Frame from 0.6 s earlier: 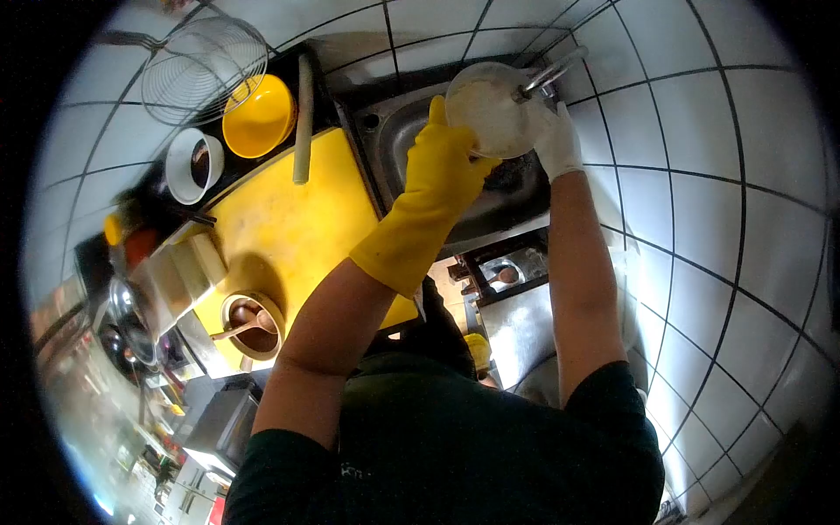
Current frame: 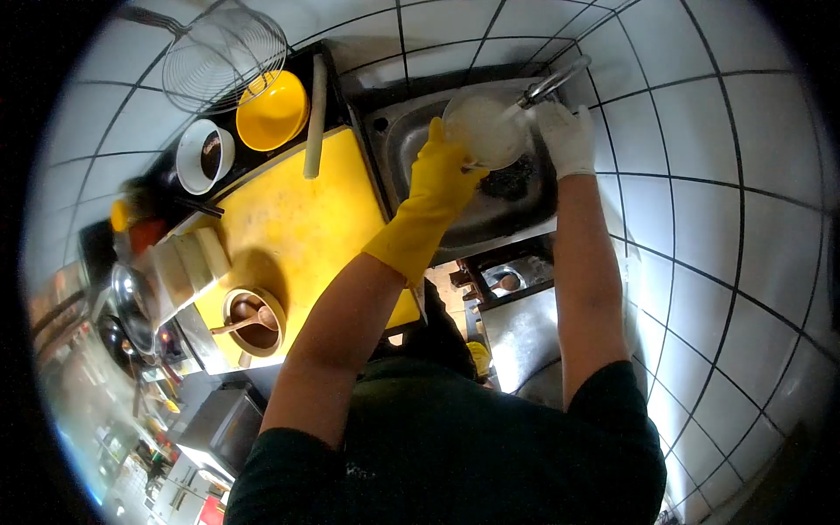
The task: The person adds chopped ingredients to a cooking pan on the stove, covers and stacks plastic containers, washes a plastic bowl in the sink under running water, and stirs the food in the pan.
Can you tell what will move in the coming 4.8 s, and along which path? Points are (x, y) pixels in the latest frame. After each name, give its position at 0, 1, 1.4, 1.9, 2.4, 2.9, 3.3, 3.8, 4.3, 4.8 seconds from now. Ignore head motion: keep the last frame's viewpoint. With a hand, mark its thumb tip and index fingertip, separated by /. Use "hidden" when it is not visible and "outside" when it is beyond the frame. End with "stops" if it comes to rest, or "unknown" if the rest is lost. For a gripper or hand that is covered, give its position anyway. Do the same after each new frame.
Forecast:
clear plastic bowl: (486, 127) (212, 404) (188, 377) (180, 314) stops
metal spoon with yellow handle: hidden (159, 368) (159, 368) (159, 368) (159, 368) (159, 368) (147, 371) (148, 384) (141, 366) (142, 398)
left hand: (480, 171)/(467, 155) (240, 437)/(225, 424) (208, 395)/(199, 393) (198, 330)/(189, 326) (231, 413)/(215, 407) (170, 402)/(158, 391) (166, 392)/(162, 391) (165, 404)/(160, 401) (155, 387)/(153, 384) (146, 410)/(141, 406)
right hand: (583, 108)/(553, 101) (541, 193)/(519, 183) (470, 312)/(461, 290) (438, 403)/(437, 384) (216, 433)/(205, 421) (184, 394)/(193, 392) (171, 388)/(178, 385) (173, 384)/(179, 382) stops

